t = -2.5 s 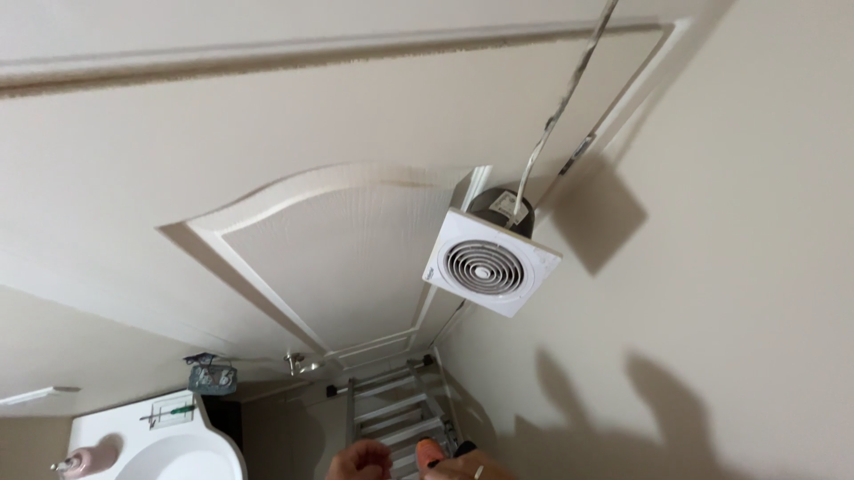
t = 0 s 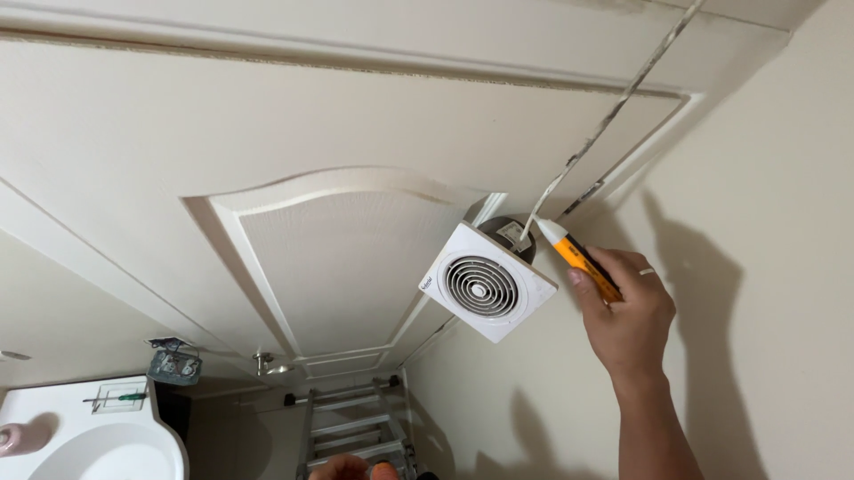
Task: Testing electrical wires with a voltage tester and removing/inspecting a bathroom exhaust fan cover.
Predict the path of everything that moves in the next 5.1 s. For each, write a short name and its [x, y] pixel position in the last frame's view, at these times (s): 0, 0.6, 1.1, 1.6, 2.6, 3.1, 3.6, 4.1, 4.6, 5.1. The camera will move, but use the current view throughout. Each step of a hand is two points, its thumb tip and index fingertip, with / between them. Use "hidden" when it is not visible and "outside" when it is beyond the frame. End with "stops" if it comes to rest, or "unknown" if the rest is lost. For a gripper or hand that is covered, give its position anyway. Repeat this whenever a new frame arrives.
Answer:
exhaust fan with white grille and black body: [488, 275] [488, 275] [503, 276] [470, 259] [487, 310] [482, 303] [480, 303] [488, 311] stops
orange voltage tester pen: [578, 259] [569, 264] [571, 320] [502, 344] [535, 458] [545, 465] [555, 466] [618, 458] [601, 451] [600, 450]
right hand: [573, 269]/[587, 249] [566, 273]/[578, 257] [570, 330]/[568, 308] [506, 353]/[497, 322] [540, 473]/[534, 440] outside/[547, 448] outside/[559, 448] [619, 465]/[626, 441] [597, 462]/[609, 434] [596, 459]/[606, 432]

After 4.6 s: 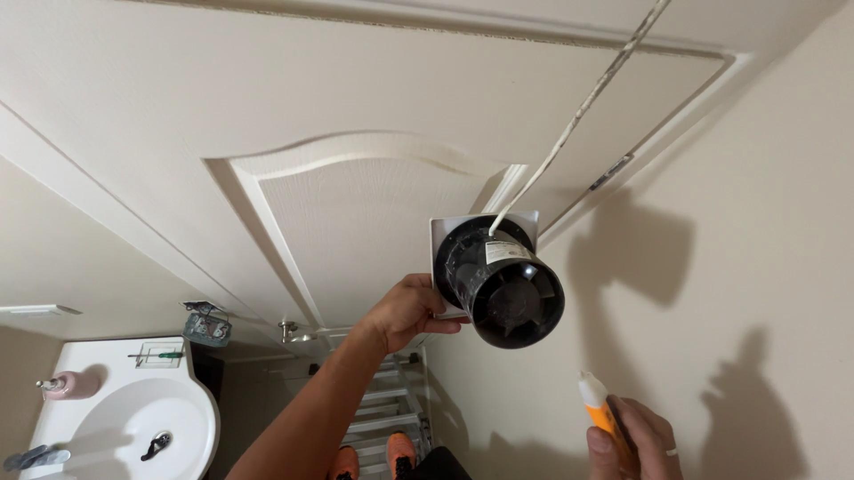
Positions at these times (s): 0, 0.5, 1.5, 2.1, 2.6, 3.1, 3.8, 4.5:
exhaust fan with white grille and black body: [495, 277] [497, 279] [501, 270] [494, 244] [503, 235] [512, 227] [495, 223] hidden
orange voltage tester pen: [603, 419] [602, 417] [586, 422] [570, 418] [553, 414] [549, 411] [520, 342] [327, 348]
left hand: [444, 313]/[461, 296] [440, 314]/[459, 299] [440, 293]/[456, 295] [427, 285]/[438, 243] [445, 289]/[451, 240] [487, 294]/[474, 243] [426, 307]/[429, 276] [221, 388]/[222, 383]
right hand: [597, 428]/[613, 403] [597, 426]/[610, 400] [579, 432]/[591, 407] [566, 426]/[578, 401] [548, 423]/[555, 399] [544, 420]/[552, 394] [465, 375]/[463, 363] [329, 356]/[330, 338]

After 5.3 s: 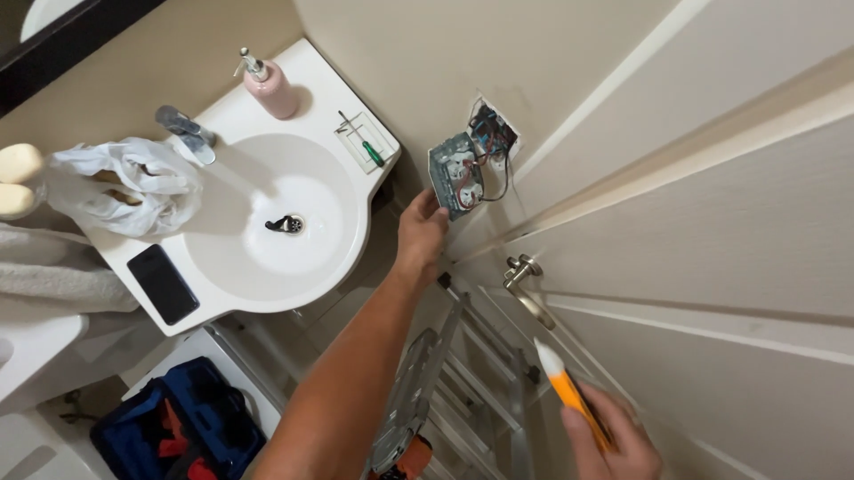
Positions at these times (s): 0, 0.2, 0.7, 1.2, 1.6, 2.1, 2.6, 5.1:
orange voltage tester pen: [571, 393] [552, 316] [552, 308] [574, 356] [565, 364] [570, 369] [580, 381] [477, 243]
wired switch plate: [456, 175] [456, 176] [458, 177] [466, 181] [458, 182] [467, 182] [475, 187] [450, 162]
left hand: [444, 208]/[437, 186] [442, 208]/[442, 182] [444, 203]/[455, 196] [471, 218]/[474, 201] [448, 216]/[462, 210] [460, 211]/[464, 210] [491, 231]/[484, 215] unknown
right hand: [572, 408]/[579, 386] [555, 334]/[564, 311] [551, 324]/[563, 302] [572, 372]/[588, 351] [564, 381]/[579, 359] [568, 383]/[583, 361] [577, 394]/[593, 373] [476, 261]/[486, 254]

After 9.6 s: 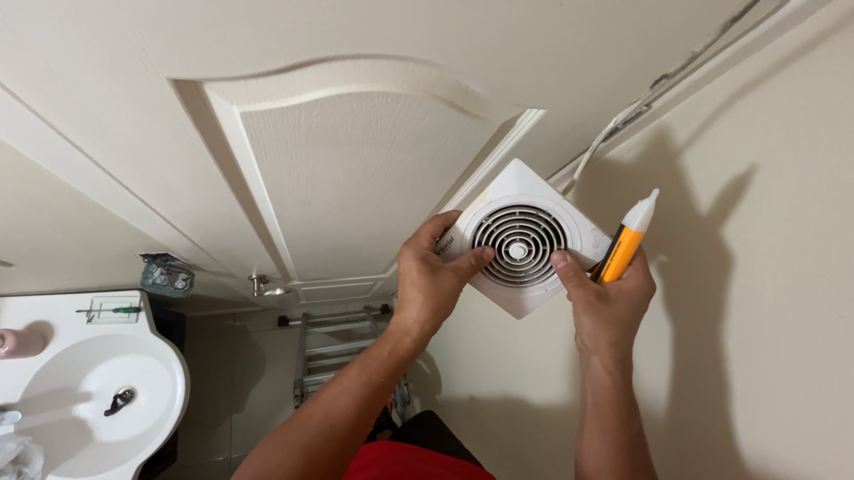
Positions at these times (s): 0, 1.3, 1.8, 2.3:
exhaust fan with white grille and black body: [519, 241] [520, 238] [507, 219] [527, 249]
orange voltage tester pen: [626, 241] [571, 171] [594, 221] [592, 363]
left hand: [498, 250]/[470, 216] [496, 248]/[489, 217] [462, 232]/[458, 212] [515, 272]/[496, 217]
right hand: [557, 252]/[592, 251] [551, 212]/[573, 183] [562, 251]/[584, 210] [591, 315]/[579, 309]

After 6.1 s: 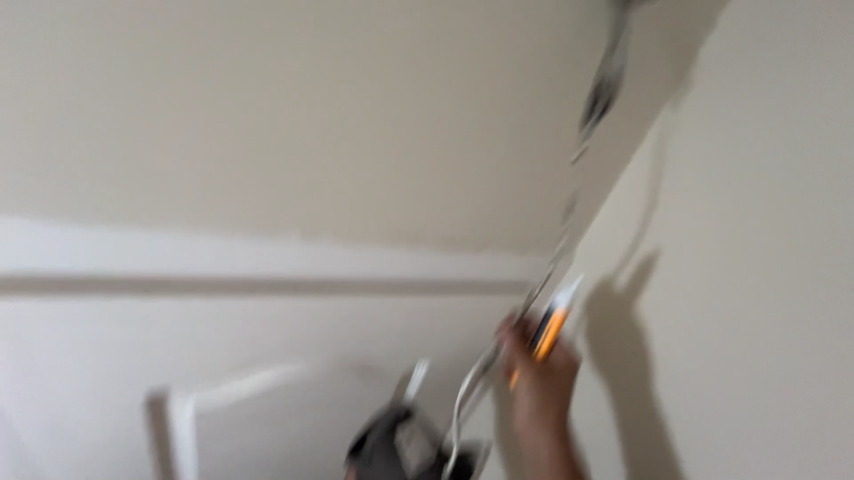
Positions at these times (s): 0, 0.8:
exhaust fan with white grille and black body: [407, 447] [401, 464]
left hand: outside/[399, 405] outside/[378, 431]

